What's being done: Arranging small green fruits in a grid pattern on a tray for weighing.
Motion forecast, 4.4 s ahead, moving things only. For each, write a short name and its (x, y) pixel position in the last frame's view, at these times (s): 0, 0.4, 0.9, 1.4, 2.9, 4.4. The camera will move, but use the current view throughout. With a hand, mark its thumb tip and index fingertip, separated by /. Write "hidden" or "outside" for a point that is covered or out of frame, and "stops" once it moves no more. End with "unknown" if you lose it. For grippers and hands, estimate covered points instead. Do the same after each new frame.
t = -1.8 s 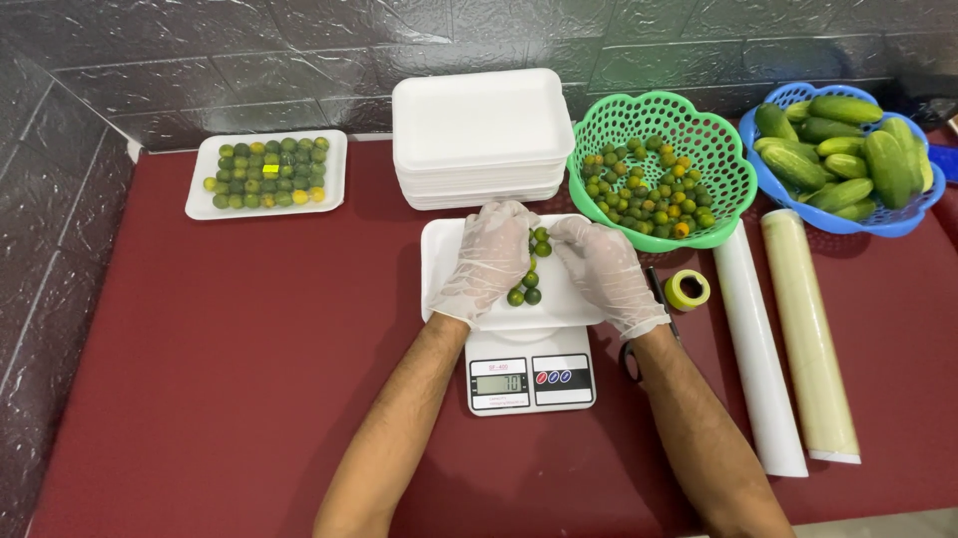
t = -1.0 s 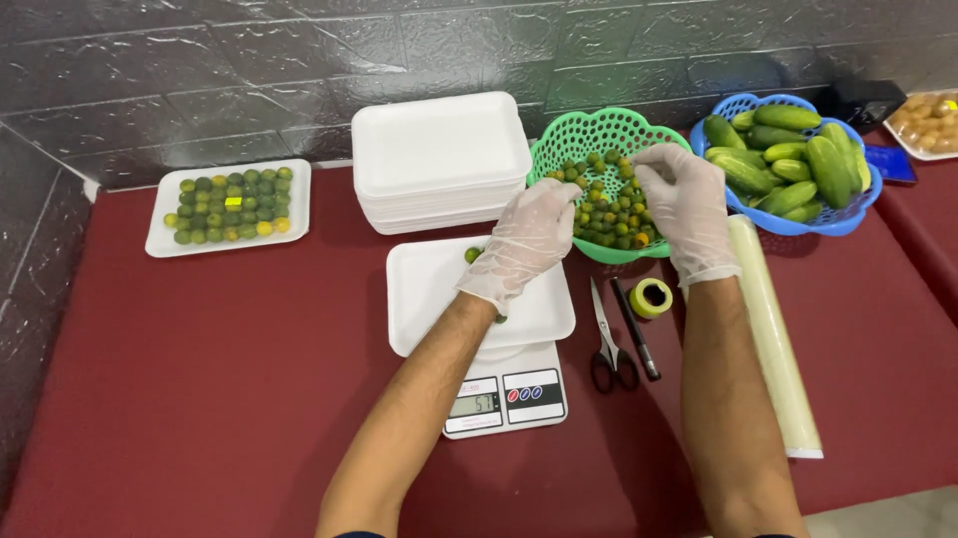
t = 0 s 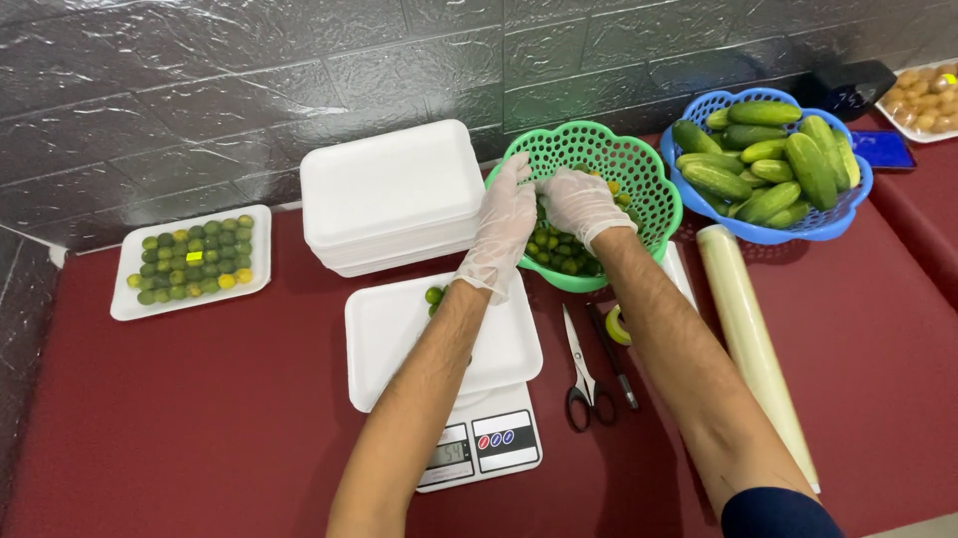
small green citrus fruit: hidden hidden (539, 188) (519, 208) (486, 318) (483, 325)
left hand: (527, 186)/(523, 153) (529, 194)/(529, 164) (529, 205)/(535, 183) (516, 220)/(524, 195) (487, 317)/(489, 312) (481, 281)/(481, 277)
right hand: (548, 199)/(546, 199) (549, 200)/(545, 191) (549, 199)/(548, 185) (525, 212)/(517, 197) (490, 329)/(481, 312) (511, 312)/(505, 290)

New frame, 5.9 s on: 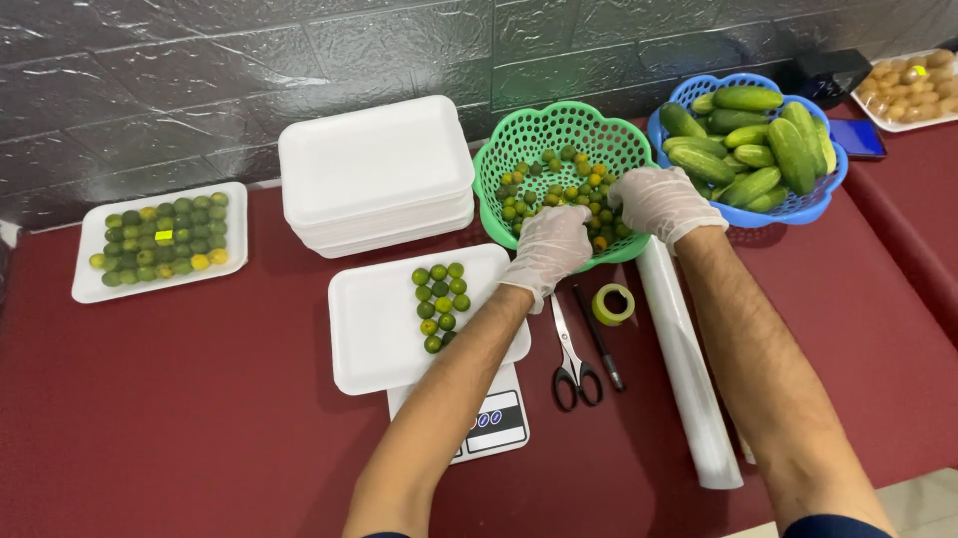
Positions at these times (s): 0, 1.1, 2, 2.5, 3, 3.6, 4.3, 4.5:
small green citrus fruit: hidden hidden (516, 236) (469, 278) (468, 311) stops
left hand: (579, 230)/(592, 218) (582, 225)/(594, 212) (518, 241)/(520, 215) (475, 286)/(478, 260) (470, 314)/(472, 302) (464, 320)/(464, 316) (453, 293)/(451, 292) (430, 287)/(429, 283)
right hand: (632, 212)/(619, 209) (622, 212)/(619, 208) (522, 248)/(516, 223) (474, 291)/(474, 264) (473, 318)/(466, 302) (480, 328)/(475, 312) stops

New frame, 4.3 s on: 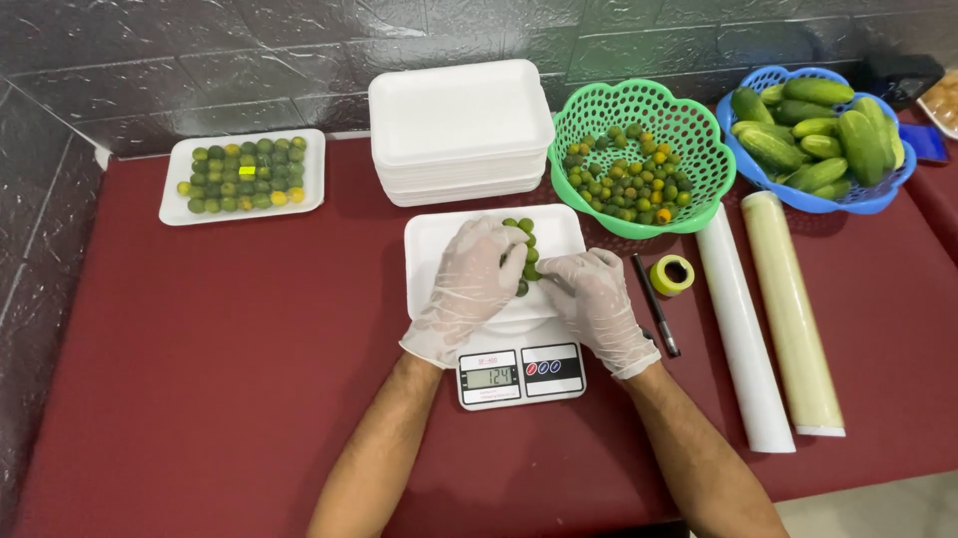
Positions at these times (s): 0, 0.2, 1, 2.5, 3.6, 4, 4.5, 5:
left hand: (525, 246)/(523, 245) (511, 234)/(508, 231) (513, 233)/(511, 228) (516, 244)/(519, 234) (576, 165)/(583, 146) (586, 154)/(589, 137) (582, 165)/(592, 149) (573, 209)/(577, 182)
right hand: (544, 291)/(540, 273) (545, 290)/(542, 272) (561, 274)/(560, 264) (572, 264)/(567, 258) (613, 173)/(601, 159) (573, 182)/(570, 179) (584, 171)/(574, 158) (586, 196)/(580, 175)

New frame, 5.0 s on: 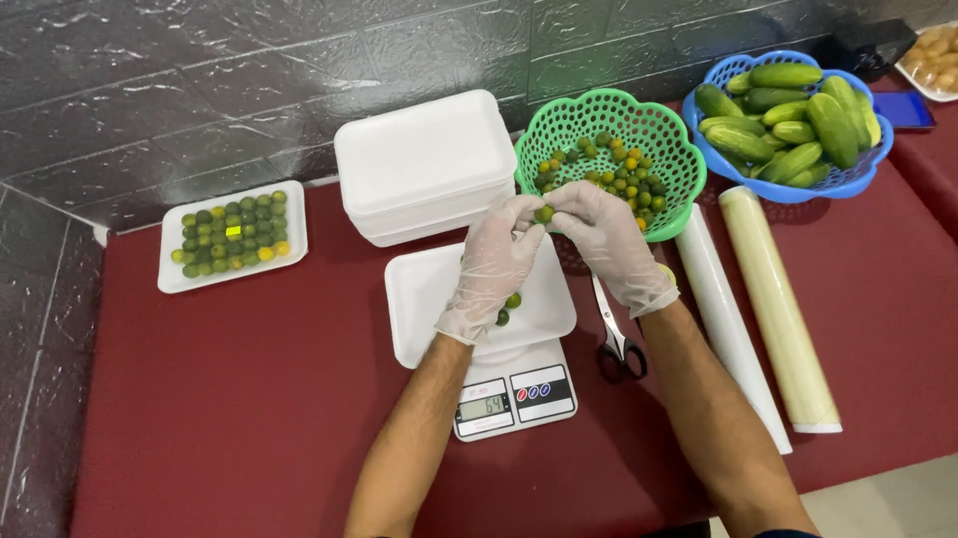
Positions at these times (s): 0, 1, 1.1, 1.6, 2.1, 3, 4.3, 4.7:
small yellowish-green citrus fruit: (543, 215) (522, 303) (523, 303) (523, 310) stops
left hand: (544, 227)/(544, 201) (525, 308)/(525, 290) (516, 302)/(517, 289) (482, 307)/(477, 291) (477, 321)/(473, 304) (477, 321)/(475, 306) (470, 310)/(464, 307) (517, 287)/(516, 284)
right hand: (553, 214)/(544, 195) (529, 313)/(524, 294) (529, 314)/(525, 299) (532, 323)/(528, 304) (531, 327)/(527, 307) (523, 327)/(526, 303) (541, 303)/(542, 292) (632, 223)/(627, 208)

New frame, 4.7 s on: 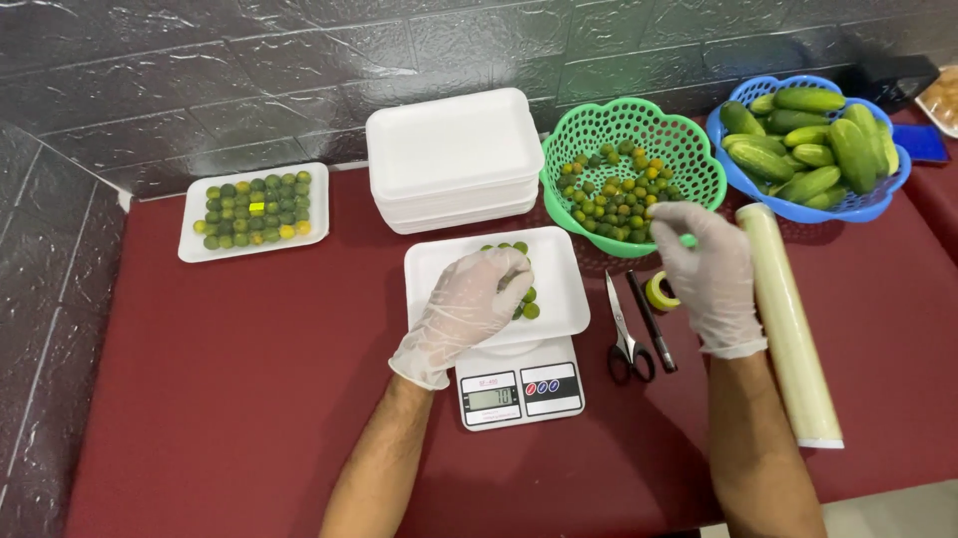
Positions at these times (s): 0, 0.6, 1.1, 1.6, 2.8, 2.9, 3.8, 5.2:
left hand: (534, 278)/(531, 276) (601, 222)/(610, 211) (592, 216)/(589, 207) (601, 218)/(589, 217) (523, 235)/(521, 232) (522, 235)/(521, 233) (516, 238)/(519, 236) (517, 229)/(524, 223)
right hand: (650, 226)/(647, 211) (612, 221)/(604, 213) (605, 229)/(604, 226) (605, 210)/(602, 198) (541, 254)/(537, 234) (542, 254)/(540, 234) (545, 254)/(542, 236) (549, 250)/(547, 236)

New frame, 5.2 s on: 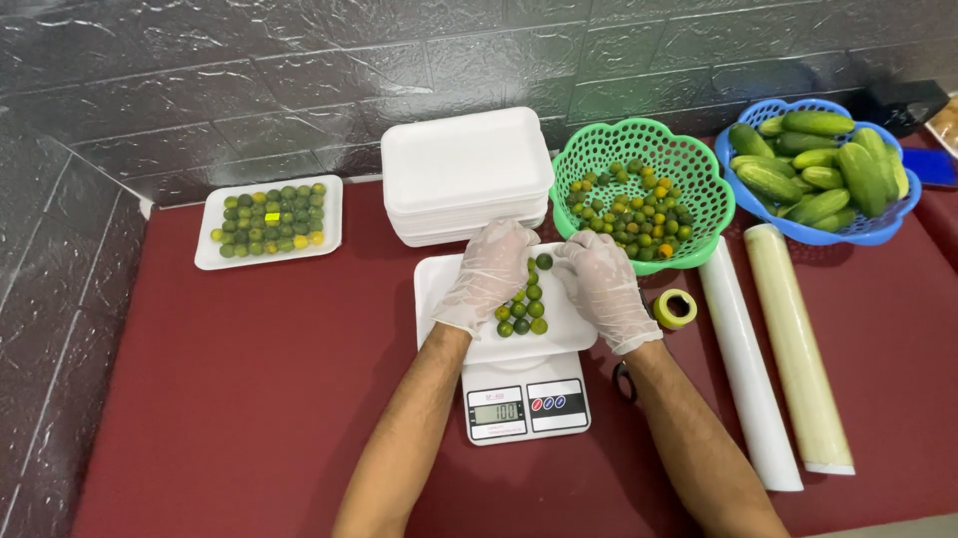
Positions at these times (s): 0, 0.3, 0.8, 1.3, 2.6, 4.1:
left hand: (529, 251)/(536, 245) (560, 233)/(567, 226) (592, 213)/(612, 194) (592, 220)/(608, 177) (641, 250)/(654, 246) (611, 233)/(614, 216)
right hand: (561, 272)/(559, 257) (608, 234)/(608, 223) (619, 229)/(612, 212) (603, 235)/(599, 228) (689, 223)/(675, 221) (622, 240)/(618, 213)

